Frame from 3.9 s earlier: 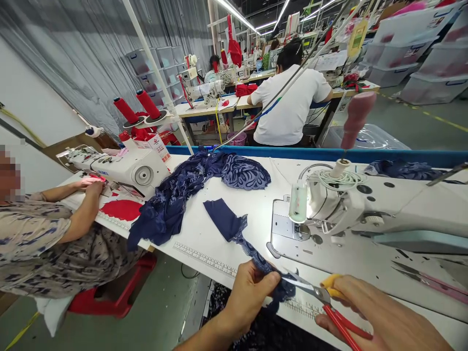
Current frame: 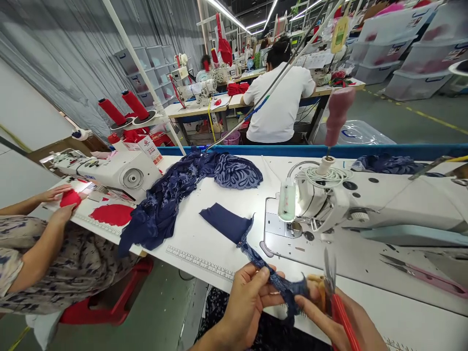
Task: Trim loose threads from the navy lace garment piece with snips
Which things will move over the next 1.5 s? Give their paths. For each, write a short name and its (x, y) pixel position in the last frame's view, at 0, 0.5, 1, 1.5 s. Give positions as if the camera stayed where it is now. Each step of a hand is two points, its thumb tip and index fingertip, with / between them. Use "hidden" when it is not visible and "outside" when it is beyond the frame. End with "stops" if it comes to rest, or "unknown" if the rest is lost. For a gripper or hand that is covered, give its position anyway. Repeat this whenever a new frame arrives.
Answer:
red and yellow handled scissors: (331, 292) (309, 279) (306, 290) (304, 299)
navy lace garment piece: (262, 265) (247, 246) (252, 251) (258, 252)
left hand: (268, 264)/(273, 267) (258, 258)/(254, 265) (264, 262)/(260, 272) (269, 263)/(266, 272)
right hand: (299, 293)/(311, 301) (291, 278)/(300, 276) unknown

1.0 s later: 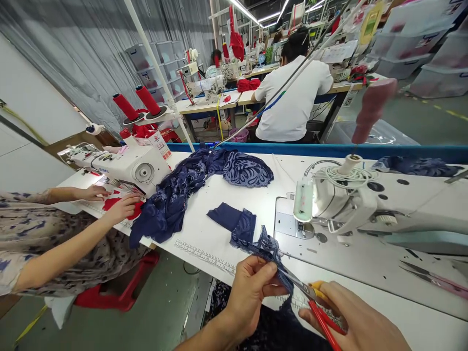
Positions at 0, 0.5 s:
red and yellow handled scissors: (320, 293) (317, 302)

